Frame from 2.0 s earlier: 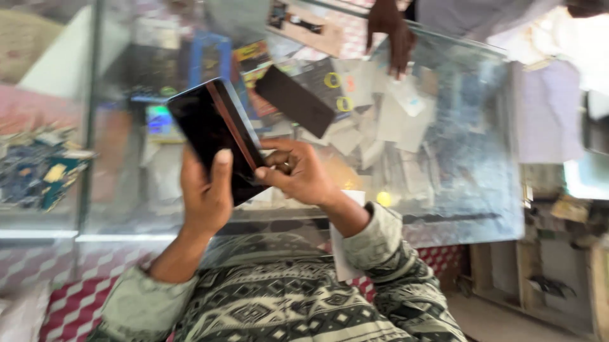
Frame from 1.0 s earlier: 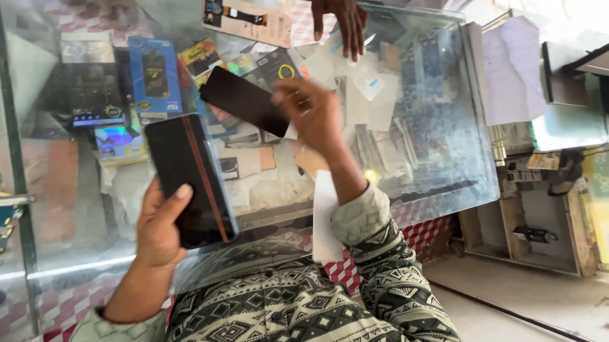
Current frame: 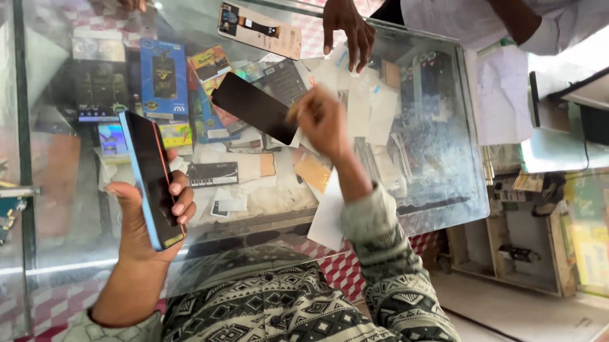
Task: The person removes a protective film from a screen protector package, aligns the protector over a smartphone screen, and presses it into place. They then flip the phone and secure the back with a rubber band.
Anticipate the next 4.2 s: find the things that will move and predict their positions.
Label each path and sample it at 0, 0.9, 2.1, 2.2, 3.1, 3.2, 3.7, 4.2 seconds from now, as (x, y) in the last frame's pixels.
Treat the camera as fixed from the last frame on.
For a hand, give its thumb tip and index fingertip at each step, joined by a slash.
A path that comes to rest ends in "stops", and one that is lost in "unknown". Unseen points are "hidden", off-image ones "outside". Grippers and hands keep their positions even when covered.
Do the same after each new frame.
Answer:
blue POCO smartphone: (152, 181) (245, 204) (226, 185) (250, 205) (256, 207) (228, 188) (178, 173) (183, 180)
red rubber band: (167, 176) (231, 191) (210, 179) (237, 193) (222, 206) (220, 208) (170, 186) (173, 190)
yellow-green rubber band: (293, 112) (264, 158) (238, 185) (262, 203) (265, 210) (243, 194) (177, 160) (185, 166)
left hand: (110, 189)/(175, 158) (247, 208)/(240, 183) (224, 182)/(217, 157) (247, 197)/(247, 169) (258, 200)/(258, 174) (230, 182)/(222, 157) (166, 175)/(166, 144) (159, 181)/(188, 150)
right hand: (301, 107)/(298, 109) (278, 183)/(260, 139) (269, 171)/(265, 159) (284, 149)/(271, 141) (284, 146)/(261, 133) (255, 170)/(251, 125) (231, 225)/(219, 158) (235, 229)/(222, 165)

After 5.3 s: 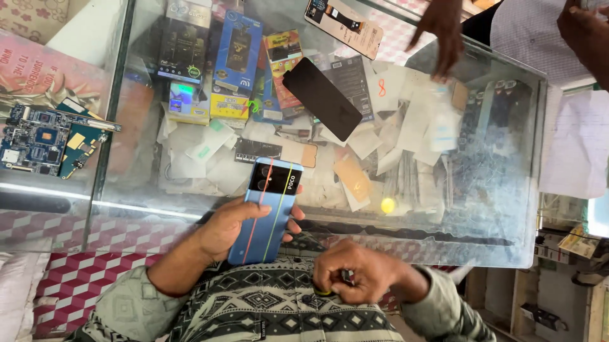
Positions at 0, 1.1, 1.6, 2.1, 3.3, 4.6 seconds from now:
blue POCO smartphone: (265, 212) (264, 179) (288, 182) (314, 198) (308, 215) (306, 206)
red rubber band: (257, 211) (252, 178) (279, 181) (312, 198) (301, 214) (298, 208)
yellow-green rubber band: (278, 213) (277, 183) (302, 183) (328, 196) (317, 224) (314, 214)
yellow-green rubber band: (325, 292) (336, 169) (359, 185) (332, 184) (325, 194) (317, 181)
left hand: (266, 208)/(297, 192) (269, 180)/(300, 168) (294, 184)/(320, 168) (306, 209)/(311, 209) (303, 173)/(343, 214) (292, 163)/(331, 193)
right hand: (335, 290)/(335, 294) (406, 185)/(387, 193) (421, 215)/(373, 153) (334, 210)/(318, 168) (351, 189)/(339, 171) (331, 188)/(334, 177)

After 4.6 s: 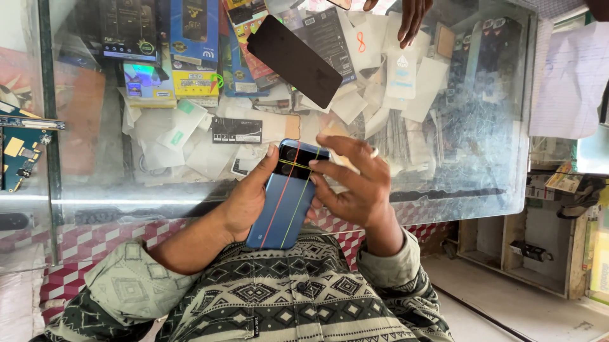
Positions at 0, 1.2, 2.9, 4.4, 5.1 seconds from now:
blue POCO smartphone: (287, 195) (285, 200) (210, 138) hidden (315, 178)
red rubber band: (280, 197) (273, 198) (206, 138) hidden hidden
yellow-green rubber band: (298, 201) (298, 203) (220, 144) hidden hidden
yellow-green rubber band: (297, 165) (292, 160) (208, 132) hidden hidden
red rubber band: hidden hidden hidden (397, 212) (316, 175)
left hand: (267, 148)/(315, 176) (254, 150)/(316, 176) (243, 169)/(237, 152) (253, 138)/(261, 115) (307, 195)/(310, 152)
right hand: (313, 172)/(314, 160) (323, 172)/(331, 150) unknown

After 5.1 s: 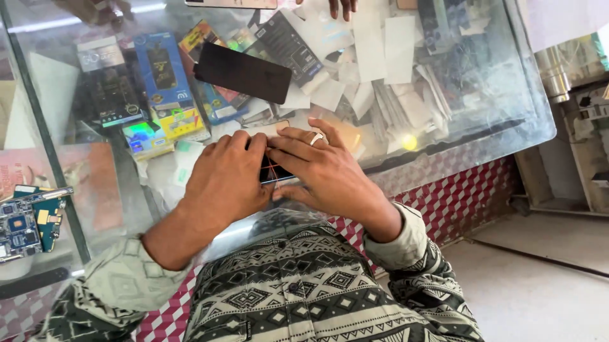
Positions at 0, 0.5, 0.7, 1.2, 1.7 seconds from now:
blue POCO smartphone: (271, 169) (267, 151) (260, 139) (250, 144) (52, 182)
red rubber band: hidden (258, 154) (247, 140) (238, 143) (44, 187)
yellow-green rubber band: hidden (277, 157) (273, 141) (262, 145) (78, 166)
yellow-green rubber band: hidden (280, 123) (263, 101) (252, 103) (14, 144)
red rubber band: (271, 166) (262, 163) (258, 150) (249, 154) (75, 191)
left hand: (273, 186)/(261, 147) (245, 146)/(284, 151) (220, 138)/(280, 144) (211, 149)/(271, 146) (28, 212)/(91, 160)
right hand: (278, 202)/(270, 150) (338, 136)/(343, 119) (301, 154)/(298, 147) (290, 157)/(284, 155) (224, 131)/(212, 122)

